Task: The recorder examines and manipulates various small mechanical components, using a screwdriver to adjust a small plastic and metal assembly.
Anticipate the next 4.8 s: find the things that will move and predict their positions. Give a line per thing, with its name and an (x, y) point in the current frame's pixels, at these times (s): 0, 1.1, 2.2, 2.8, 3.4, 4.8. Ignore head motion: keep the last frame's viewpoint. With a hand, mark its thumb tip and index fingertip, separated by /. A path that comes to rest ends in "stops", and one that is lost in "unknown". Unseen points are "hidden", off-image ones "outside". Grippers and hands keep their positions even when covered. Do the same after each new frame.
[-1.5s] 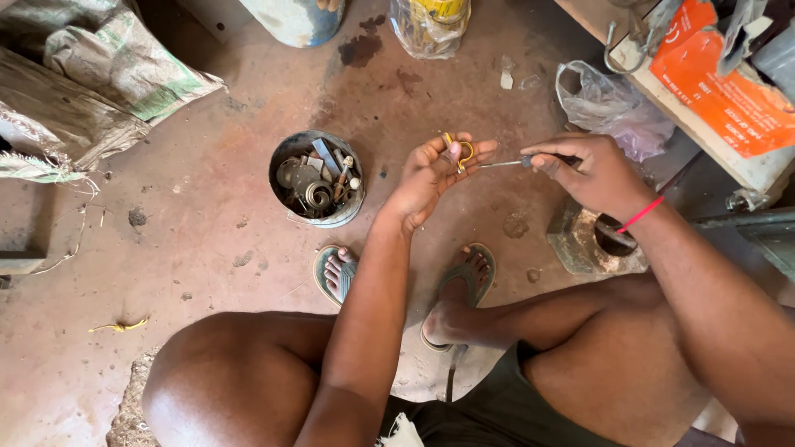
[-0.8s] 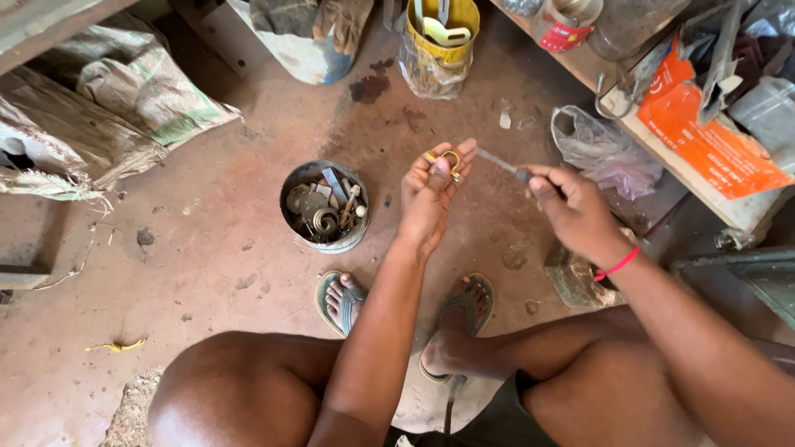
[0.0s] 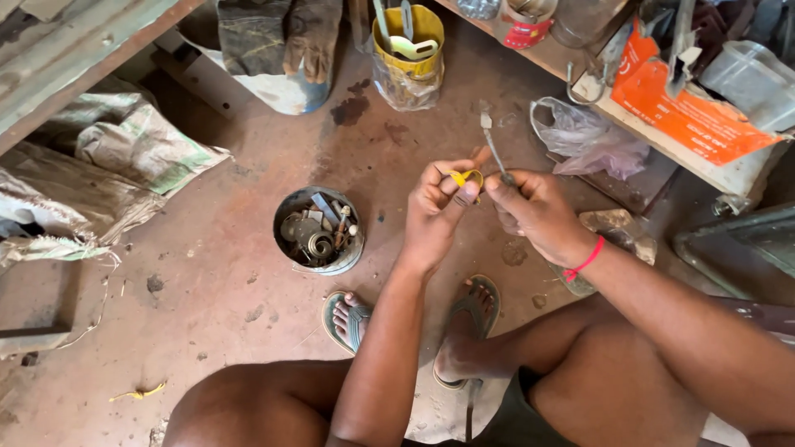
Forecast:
small yellow plastic clamp with screw: (466, 181) (483, 165) (444, 164) (410, 167) (429, 182) (424, 174)
dark-handled screwdriver: (506, 178) (532, 163) (512, 175) (485, 198) stops
left hand: (476, 186)/(472, 167) (491, 194)/(484, 176) (452, 189)/(454, 168) (420, 188)/(420, 169) (431, 201)/(430, 188) (421, 188)/(431, 174)
right hand: (496, 181)/(500, 202) (505, 170)/(498, 181) (522, 185)/(515, 173) (495, 204)/(490, 187) (504, 209)/(500, 195) (497, 204)/(491, 201)

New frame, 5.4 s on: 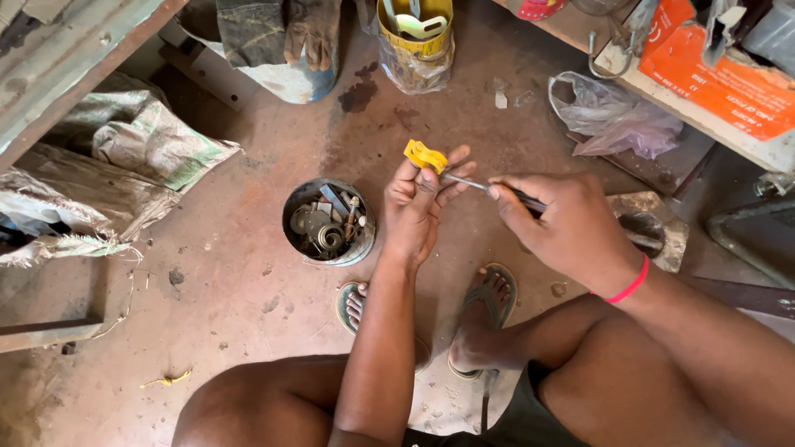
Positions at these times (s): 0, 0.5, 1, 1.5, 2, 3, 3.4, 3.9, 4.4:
small yellow plastic clamp with screw: (426, 158) (420, 157) (419, 160) (412, 158) (410, 159) (403, 161) (407, 175) (472, 168) (477, 164)
dark-handled screwdriver: (494, 191) (484, 191) (473, 196) (464, 197) (460, 193) (459, 185) (496, 174) (503, 165) (495, 167)
left hand: (427, 169)/(443, 155) (423, 160)/(440, 151) (422, 161)/(439, 147) (415, 162)/(432, 149) (412, 163)/(430, 153) (406, 162)/(418, 147) (394, 173)/(414, 163) (461, 172)/(473, 161) (471, 173)/(476, 159)
right hand: (497, 197)/(500, 184) (483, 203)/(485, 182) (471, 211)/(477, 189) (467, 221)/(469, 190) (470, 211)/(469, 200) (471, 202)/(474, 190) (492, 186)/(494, 168) (472, 191)/(485, 168) (481, 187)/(486, 159)

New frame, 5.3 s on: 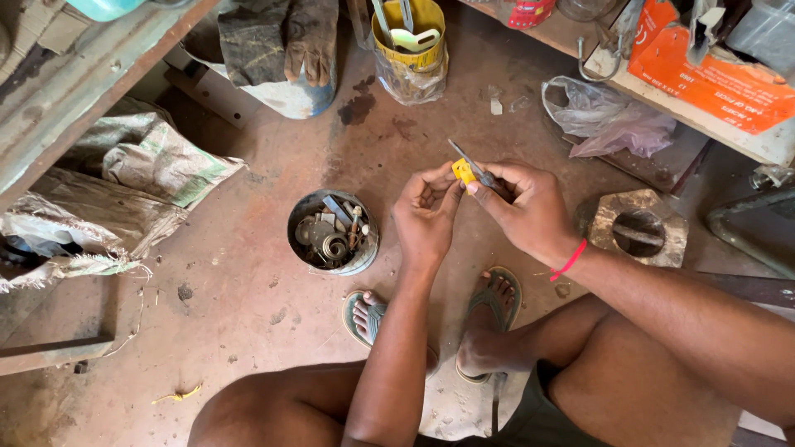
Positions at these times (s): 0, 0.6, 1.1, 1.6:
dark-handled screwdriver: (481, 174) (488, 173) (492, 172) (497, 169)

